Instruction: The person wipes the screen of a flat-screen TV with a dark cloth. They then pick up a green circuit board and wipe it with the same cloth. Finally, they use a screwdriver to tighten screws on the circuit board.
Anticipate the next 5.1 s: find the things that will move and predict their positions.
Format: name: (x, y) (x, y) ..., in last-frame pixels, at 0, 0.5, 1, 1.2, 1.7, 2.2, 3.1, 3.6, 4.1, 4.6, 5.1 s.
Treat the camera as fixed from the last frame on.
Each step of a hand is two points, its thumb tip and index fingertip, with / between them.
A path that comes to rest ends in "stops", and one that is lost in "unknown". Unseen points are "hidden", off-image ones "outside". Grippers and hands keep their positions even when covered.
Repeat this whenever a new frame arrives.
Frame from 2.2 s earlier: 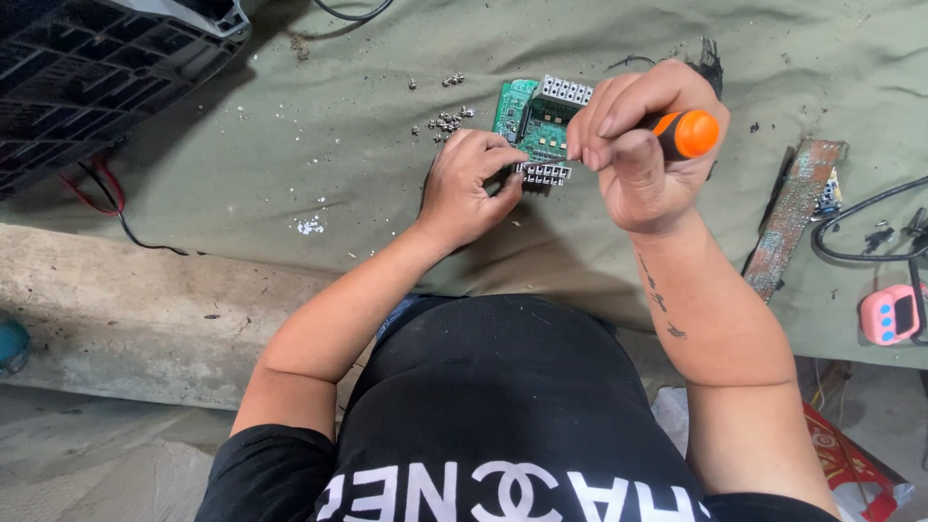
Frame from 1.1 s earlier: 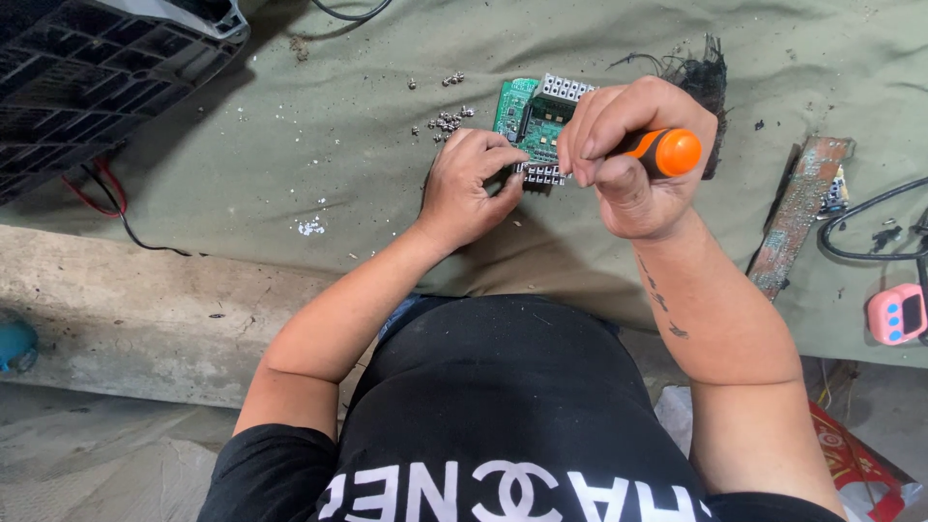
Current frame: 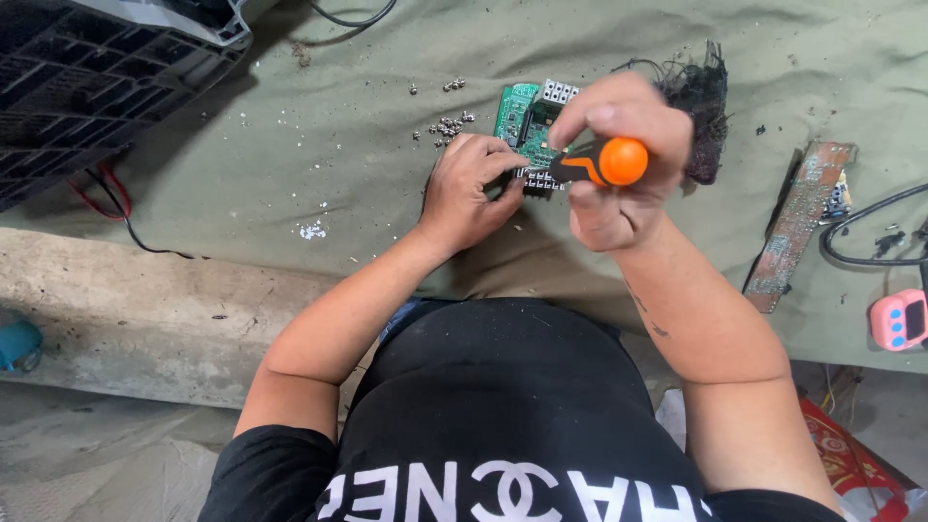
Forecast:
orange and black screwdriver: (583, 165) (591, 178) (601, 169) (588, 208) (629, 216) (586, 216) (614, 201) (562, 202) (566, 204) (560, 189) (613, 208)
green circuit board with terminal blocks: (532, 132) (533, 132) (520, 130) (531, 128) (545, 137) (544, 135) (544, 130) (529, 123) (534, 125) (531, 108) (531, 130)
right hand: (585, 184)/(601, 125) (616, 195)/(595, 146) (584, 179)/(543, 134) (594, 219)/(538, 185) (675, 227)/(620, 208) (584, 246)/(602, 218) (608, 235)/(590, 180) (519, 187)/(548, 179) (583, 231)/(556, 173) (519, 219)/(505, 188) (554, 206)/(578, 183)

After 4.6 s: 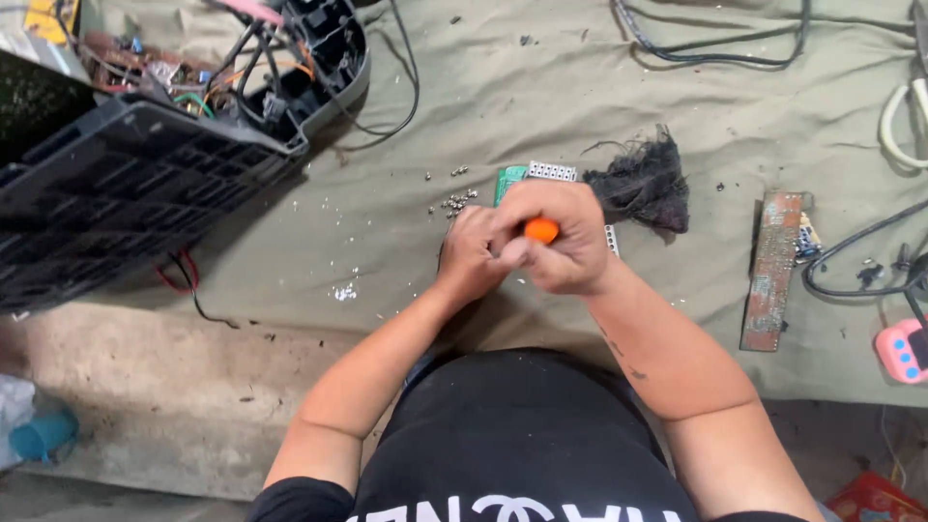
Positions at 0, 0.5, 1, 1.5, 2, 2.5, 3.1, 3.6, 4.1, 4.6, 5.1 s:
orange and black screwdriver: (536, 229) (577, 240) (559, 226) (566, 227) (577, 219) (597, 240) (571, 218) (560, 243) (590, 240) (601, 248) (569, 227)
green circuit board with terminal blocks: (522, 186) (524, 203) (524, 199) (523, 199) (518, 197) (533, 202) (527, 202) (522, 195) (528, 195) (534, 201) (522, 197)
right hand: (507, 251)/(497, 233) (532, 240)/(550, 226) (553, 242)/(548, 210) (572, 246)/(545, 212) (550, 227)/(561, 197) (556, 231)/(570, 224) (562, 224)/(557, 208) (576, 258)/(528, 230) (543, 242)/(564, 246) (578, 224)/(567, 225) (570, 237)/(544, 220)

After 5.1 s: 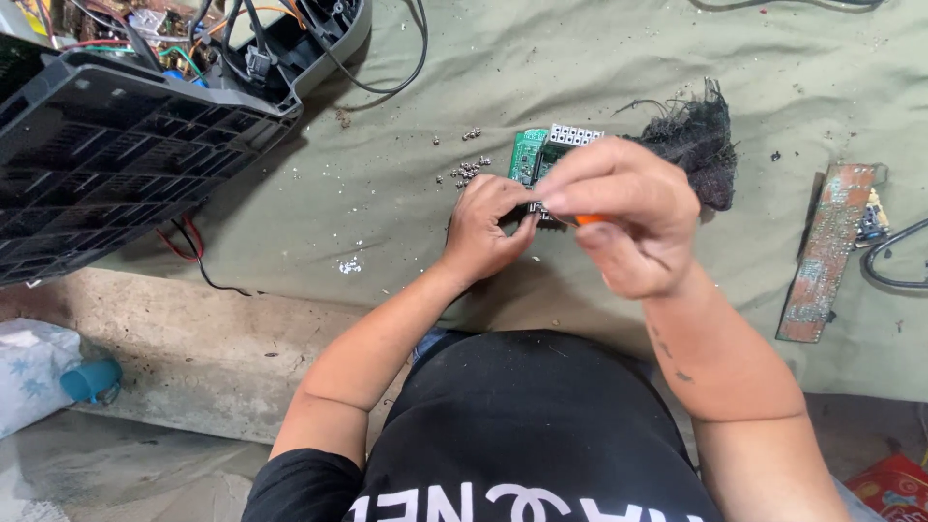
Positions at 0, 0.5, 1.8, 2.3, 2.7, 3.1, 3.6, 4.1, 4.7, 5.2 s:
orange and black screwdriver: (583, 218) (597, 226) (585, 250) (588, 251) (573, 237) (592, 267) (587, 281) (587, 300) (608, 263) (605, 277)
right hand: (583, 229)/(553, 207) (540, 257)/(558, 260) (536, 283)/(563, 278) (588, 264)/(543, 275) (538, 248)/(546, 275) (552, 282)/(539, 286) (546, 307)/(552, 315) (544, 313)/(533, 316) (562, 280)/(567, 295) (563, 273)/(555, 291)

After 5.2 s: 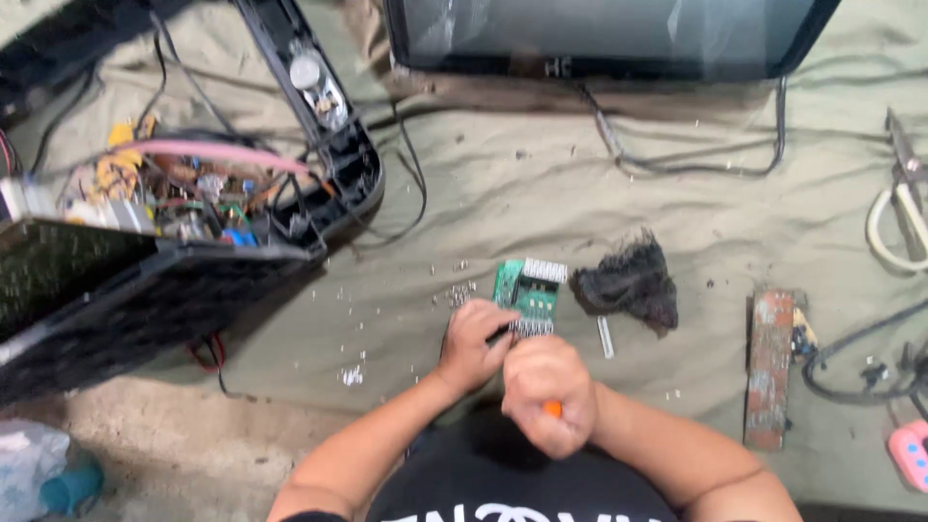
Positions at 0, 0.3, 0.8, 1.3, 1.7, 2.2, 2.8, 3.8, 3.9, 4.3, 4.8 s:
orange and black screwdriver: (550, 405) (592, 357) (592, 368) (572, 376) (567, 365) (570, 366) (570, 369) (577, 362) (580, 351) (576, 358) (572, 354)
right hand: (515, 403)/(514, 415) (557, 364)/(541, 372) (569, 389)/(561, 383) (555, 397)/(554, 392) (548, 385)/(547, 379) (549, 391)/(550, 386) (551, 395)/(549, 388) (558, 366)/(548, 378) (573, 351)/(555, 367) (564, 357)/(548, 370) (544, 354)/(538, 372)

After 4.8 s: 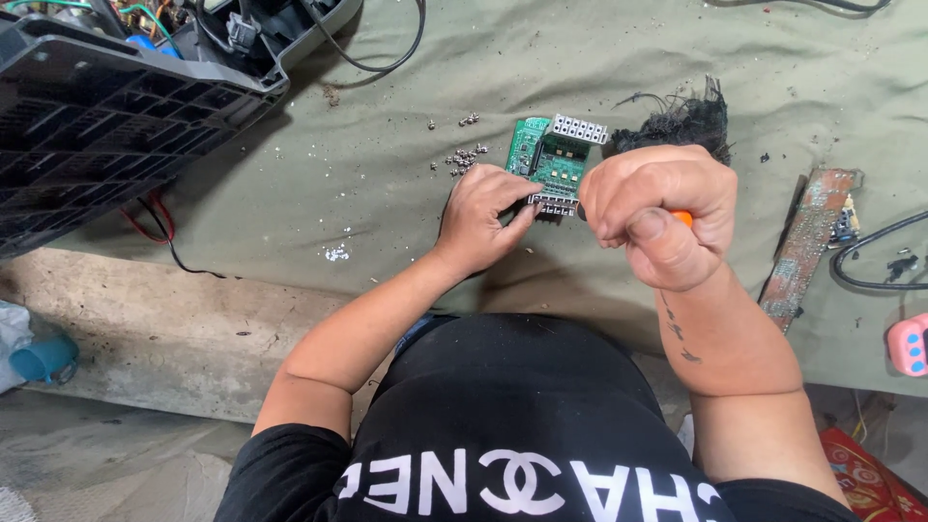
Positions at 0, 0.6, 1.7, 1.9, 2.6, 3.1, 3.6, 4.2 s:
orange and black screwdriver: (667, 219) (657, 239) (761, 306) (765, 308) (759, 303) (762, 301) (756, 300) (750, 298)
left hand: (532, 207)/(541, 192) (540, 205)/(546, 190) (433, 169)/(427, 157) (434, 168)/(433, 163) (540, 209)/(541, 205) (547, 202)/(550, 199) (549, 200)/(550, 198) (544, 202)/(545, 205)
right hand: (634, 218)/(603, 243) (679, 227)/(634, 230) (816, 344)/(780, 312) (815, 342)/(780, 314) (798, 324)/(765, 302) (800, 319)/(765, 298) (794, 320)/(759, 297) (803, 331)/(753, 296)

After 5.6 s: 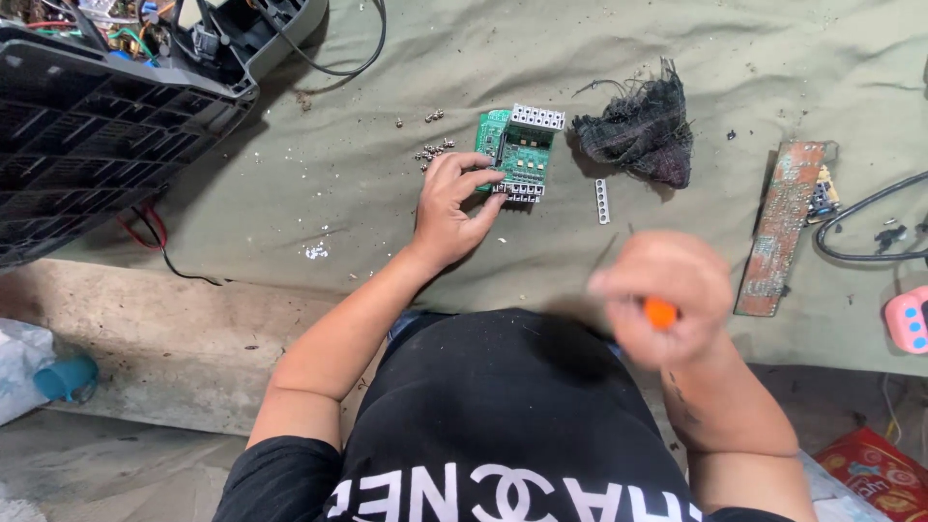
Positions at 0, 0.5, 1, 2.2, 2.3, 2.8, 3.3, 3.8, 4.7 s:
orange and black screwdriver: (650, 303) hidden hidden (623, 227) stops

